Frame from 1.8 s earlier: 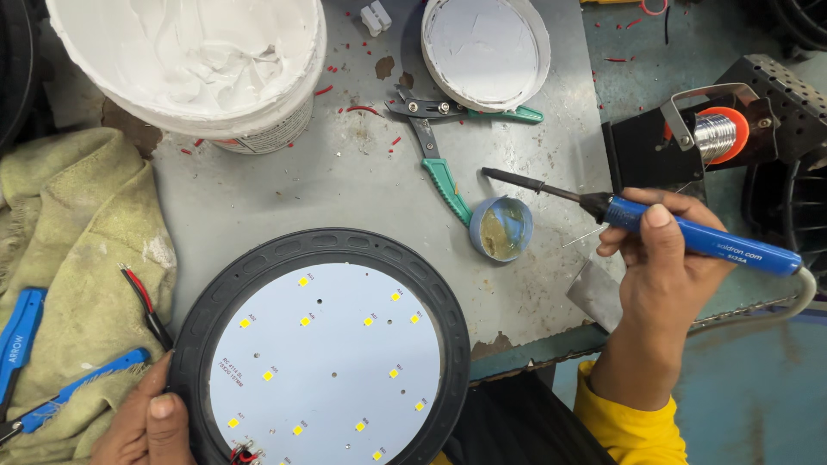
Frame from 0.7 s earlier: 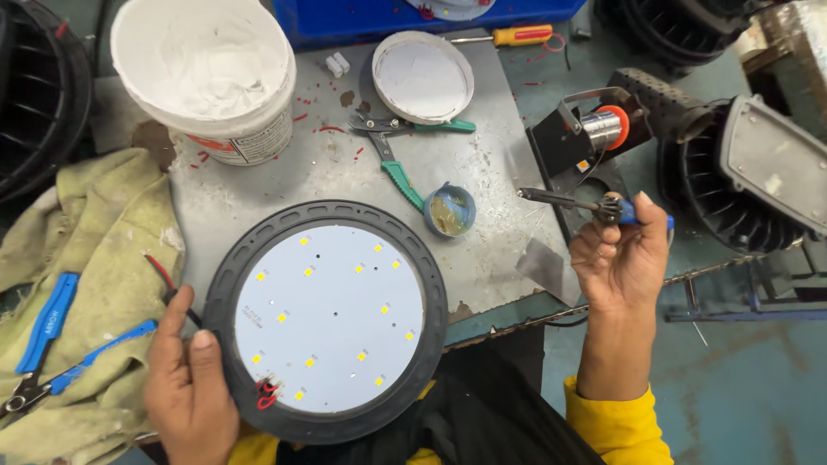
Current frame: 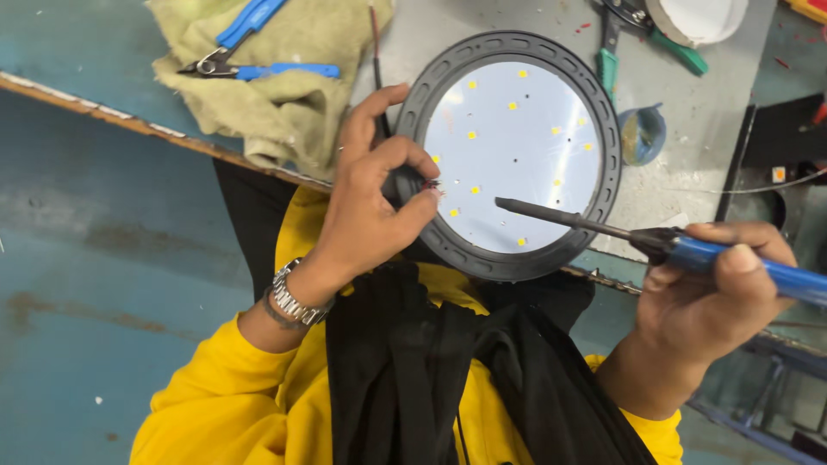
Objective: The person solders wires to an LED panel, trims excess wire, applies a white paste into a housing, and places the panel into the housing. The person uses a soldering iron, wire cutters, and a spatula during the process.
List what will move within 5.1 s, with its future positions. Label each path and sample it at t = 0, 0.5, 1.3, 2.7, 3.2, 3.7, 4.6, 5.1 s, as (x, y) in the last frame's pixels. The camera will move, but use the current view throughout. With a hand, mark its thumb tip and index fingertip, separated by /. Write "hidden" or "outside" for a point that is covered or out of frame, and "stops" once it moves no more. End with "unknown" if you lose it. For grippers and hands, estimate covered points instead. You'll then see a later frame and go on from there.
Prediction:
blue soldering iron: (685, 248) (634, 243) (626, 237) (637, 237) (627, 248) (610, 243) (638, 232) outside
round LED panel: (513, 158) (513, 153) (511, 153) (512, 159) (510, 163) (512, 162) (511, 162) (466, 170)
round dark lamp housing: (509, 156) (509, 152) (507, 154) (509, 157) (509, 160) (509, 159) (509, 160) (464, 166)
left hand: (433, 196)/(428, 179) (434, 202)/(427, 179) (435, 201)/(426, 178) (425, 203)/(421, 181) (427, 197)/(416, 181) (429, 197)/(419, 179) (428, 197)/(418, 180) (384, 204)/(375, 190)
right hand: (747, 261)/(708, 258) (669, 245)/(651, 235) (643, 229)/(634, 227) (679, 239)/(660, 231) (658, 250)/(637, 238) (620, 236)/(605, 226) (681, 234)/(659, 229) outside/(814, 336)

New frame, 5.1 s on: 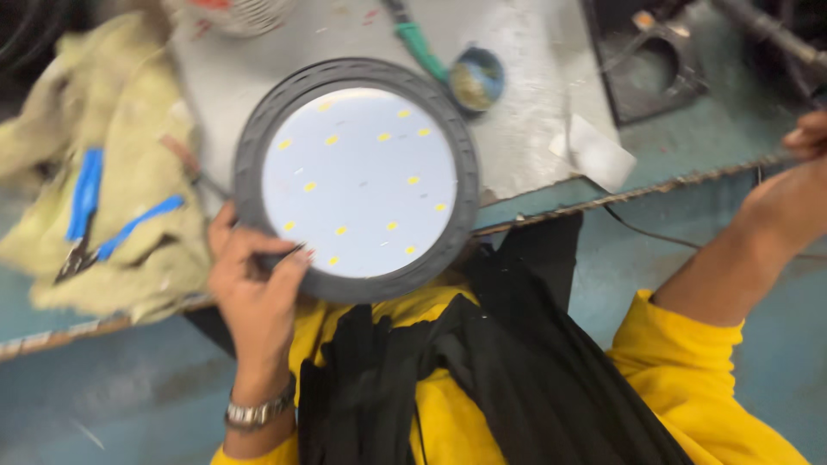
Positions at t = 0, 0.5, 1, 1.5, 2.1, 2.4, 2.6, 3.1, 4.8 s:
round LED panel: (359, 182) (355, 183) (380, 163) (375, 168) (375, 173) (375, 174) (373, 172) (373, 170) (253, 237)
round dark lamp housing: (355, 180) (350, 180) (386, 158) (381, 164) (378, 171) (379, 172) (376, 172) (374, 170) (339, 195)
left hand: (305, 255)/(288, 248) (299, 261)/(288, 248) (313, 252)/(314, 228) (336, 245)/(298, 205) (310, 232)/(286, 199) (318, 205)/(293, 164) (297, 208)/(275, 170) (274, 165)/(273, 133) (258, 294)/(265, 264)
right hand: outside/(799, 128) outside/(795, 31) (620, 138)/(618, 128) (463, 213)/(457, 187) (454, 227)/(464, 182) (448, 238)/(465, 173) (445, 241)/(468, 168) (447, 244)/(473, 147) unknown

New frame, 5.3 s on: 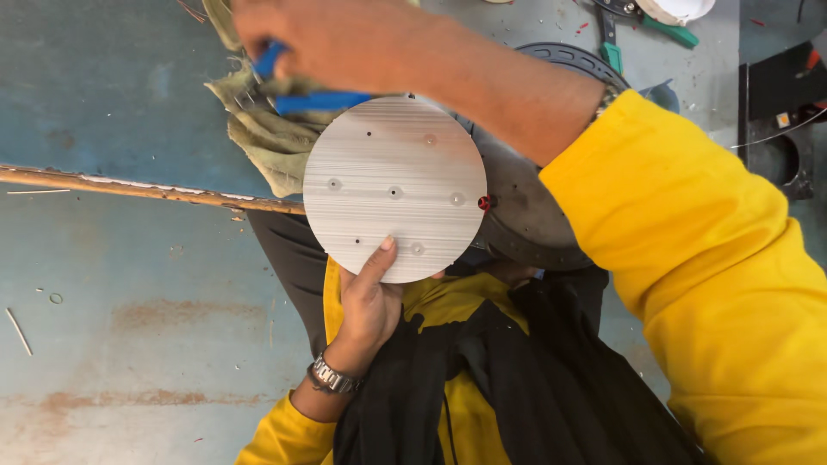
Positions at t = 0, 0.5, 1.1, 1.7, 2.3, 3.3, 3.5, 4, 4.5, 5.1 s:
round LED panel: (394, 189) (399, 183) (399, 202) (408, 206) (420, 211) (421, 213) (420, 218) (413, 227) (412, 237) (411, 238)
blue wire cutters: (287, 85) (401, 103) (556, 127) (522, 137) (511, 132) (511, 139) (507, 144) (482, 183) (476, 192) (472, 194)
left hand: (392, 243)/(394, 216) (408, 245)/(407, 214) (415, 264)/(410, 232) (426, 265)/(429, 232) (441, 273)/(451, 257) (443, 276)/(452, 257) (443, 278)/(450, 257) (445, 286)/(442, 259) (443, 294)/(441, 269) (439, 297)/(437, 273)

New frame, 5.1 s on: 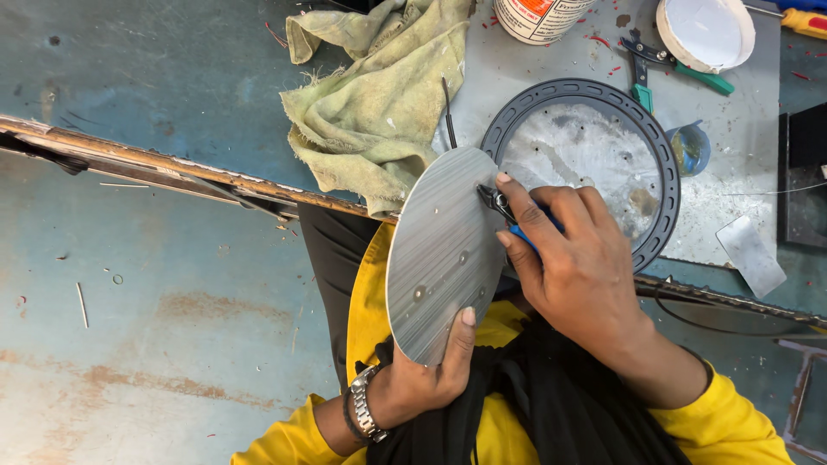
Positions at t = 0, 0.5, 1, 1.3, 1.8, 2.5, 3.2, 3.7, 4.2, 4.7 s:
round LED panel: (447, 256) (437, 251) (441, 248) (439, 249) (440, 250) (434, 253) (435, 253) (434, 259) (426, 259) (421, 239)
blue wire cutters: (517, 217) (557, 125) (580, 191) (561, 262) (550, 260) (552, 247) (566, 257) (568, 251) (571, 251) (581, 266)
left hand: (470, 321)/(470, 296) (459, 313)/(460, 279) (463, 317)/(465, 283) (466, 320)/(469, 287) (467, 322)/(472, 286) (465, 330)/(462, 293) (467, 334)/(467, 299) (482, 378)/(475, 305) (499, 352)/(478, 277) (479, 339)/(474, 295)
right hand: (504, 238)/(504, 180) (543, 152)/(550, 74) (555, 209)/(559, 157) (543, 274)/(544, 221) (538, 279)/(537, 227) (557, 279)/(534, 226) (559, 280)/(540, 229) (557, 275)/(537, 233) (561, 274)/(536, 229) (564, 292)/(544, 240)

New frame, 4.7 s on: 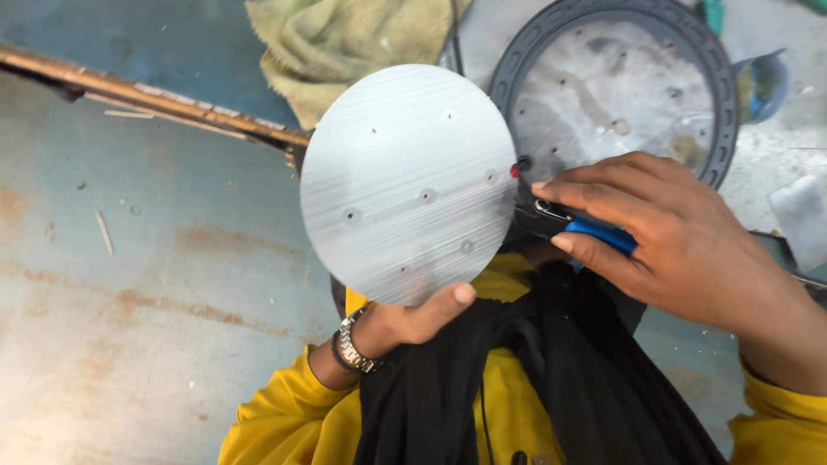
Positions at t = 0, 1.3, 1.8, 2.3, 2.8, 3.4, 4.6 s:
round LED panel: (410, 185) (408, 179) (420, 174) (432, 178) (434, 184) (443, 212) (432, 206)
blue wire cutters: (578, 222) (611, 238) (535, 262) (523, 261) (523, 258) (516, 293) (497, 278)
left hand: (464, 292)/(464, 246) (423, 250)/(420, 207) (436, 253)/(435, 226) (447, 261)/(447, 243) (449, 271)/(450, 250) (461, 293)/(462, 279) (445, 286)/(441, 259)
right hand: (556, 249)/(541, 192) (588, 258)/(589, 203) (531, 286)/(521, 237) (519, 288)/(508, 238) (524, 294)/(509, 240) (510, 315)/(506, 262) (498, 299)/(488, 261)

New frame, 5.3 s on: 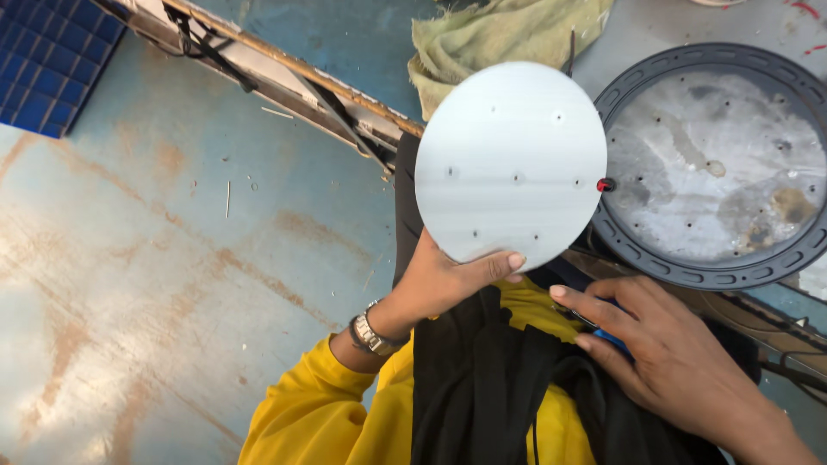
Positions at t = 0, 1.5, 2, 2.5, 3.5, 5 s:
round LED panel: (510, 168) (479, 130) (471, 139) (459, 137) (456, 138) (527, 112)
blue wire cutters: (601, 332) hidden outside outside outside outside
left hand: (513, 258)/(513, 220) (422, 163)/(440, 134) (415, 183)/(437, 152) (414, 183)/(425, 145) (421, 187)/(429, 150) (489, 100)/(517, 73)

